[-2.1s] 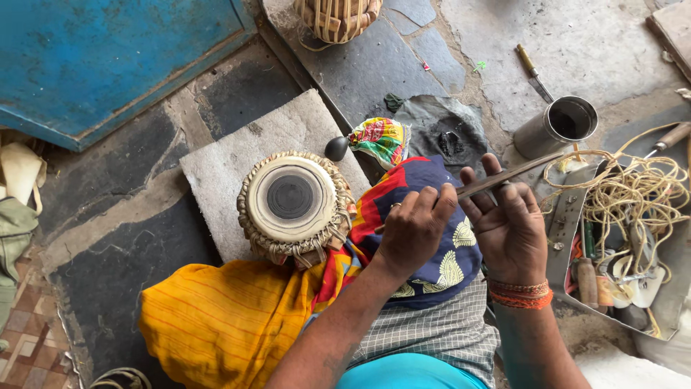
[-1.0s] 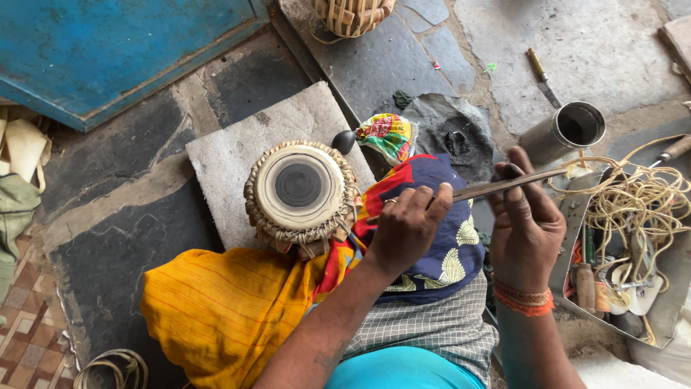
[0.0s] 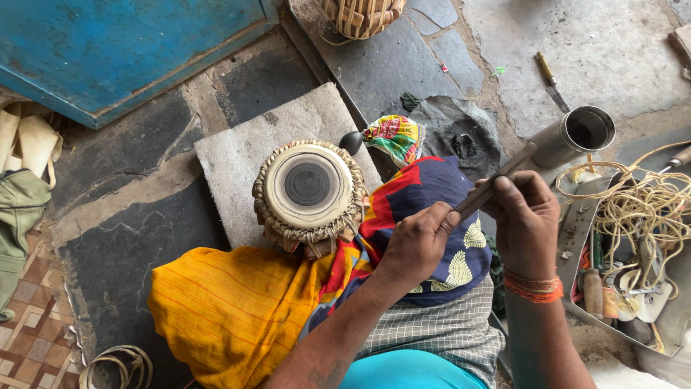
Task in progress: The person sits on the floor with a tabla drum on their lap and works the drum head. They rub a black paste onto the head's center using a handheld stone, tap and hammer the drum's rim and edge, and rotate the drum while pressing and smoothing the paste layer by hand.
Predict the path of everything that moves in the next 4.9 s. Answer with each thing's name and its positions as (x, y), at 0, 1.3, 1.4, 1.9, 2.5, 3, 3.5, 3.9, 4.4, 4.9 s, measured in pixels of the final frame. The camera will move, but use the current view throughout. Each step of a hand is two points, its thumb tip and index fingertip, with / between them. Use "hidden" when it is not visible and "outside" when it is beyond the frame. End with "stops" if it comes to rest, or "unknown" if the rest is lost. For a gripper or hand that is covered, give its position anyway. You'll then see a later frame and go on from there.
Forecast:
small tabla drum with black center: (308, 187) (308, 187) (308, 187) (308, 187) (308, 187) (323, 205) (322, 205) (317, 201) (327, 204) (326, 204)
long flat metal file: (480, 194) (387, 252) (388, 254) (453, 216) hidden hidden hidden hidden hidden hidden
dark gray cloth: (456, 132) (452, 145) (450, 142) (427, 137) stops
left hand: (456, 215)/(449, 218) (384, 257)/(395, 269) (384, 257)/(395, 270) (451, 241)/(443, 228) (303, 148)/(303, 135) (329, 162)/(334, 152) (324, 160)/(330, 152) (297, 167)/(289, 180) (319, 162)/(326, 152) (313, 161)/(324, 154)
right hand: (507, 182)/(504, 183) (478, 147)/(491, 140) (478, 144)/(480, 134) (461, 200)/(466, 182) (439, 151)/(445, 155) (345, 242)/(337, 196) (340, 243)/(328, 205) (350, 203)/(346, 164) (343, 244)/(336, 202) (340, 259)/(333, 211)

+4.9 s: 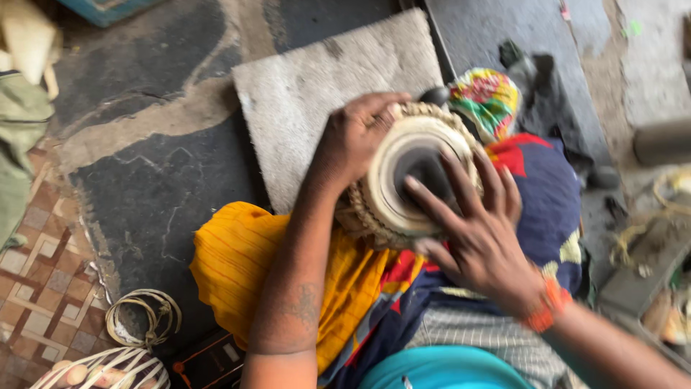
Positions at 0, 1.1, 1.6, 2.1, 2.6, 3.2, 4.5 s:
small tabla drum with black center: (418, 175) (410, 177) (410, 175) (407, 178) (406, 171) (408, 178) (411, 159)
left hand: (394, 108)/(406, 100) (398, 102)/(404, 97) (393, 103)/(399, 101) (397, 104)/(400, 98) (382, 94)/(382, 84) (399, 117)/(399, 104) (382, 103)/(361, 99)
right hand: (417, 241)/(416, 180) (425, 232)/(417, 173) (418, 237)/(406, 182) (423, 230)/(416, 173) (407, 213)/(410, 162) (421, 229)/(412, 177) (452, 157)/(461, 106)

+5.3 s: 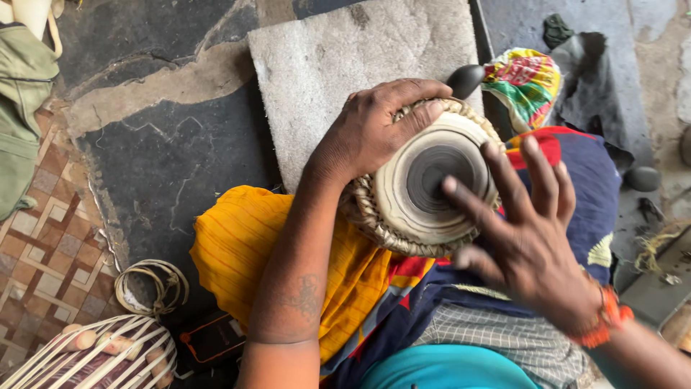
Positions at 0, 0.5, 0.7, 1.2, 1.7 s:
left hand: (439, 109)/(442, 90) (437, 106)/(442, 87) (434, 106)/(439, 87) (435, 91)/(408, 74) (433, 102)/(434, 86)
right hand: (447, 249)/(443, 177) (437, 256)/(428, 190) (443, 244)/(442, 172) (443, 219)/(451, 150) (441, 246)/(445, 174)

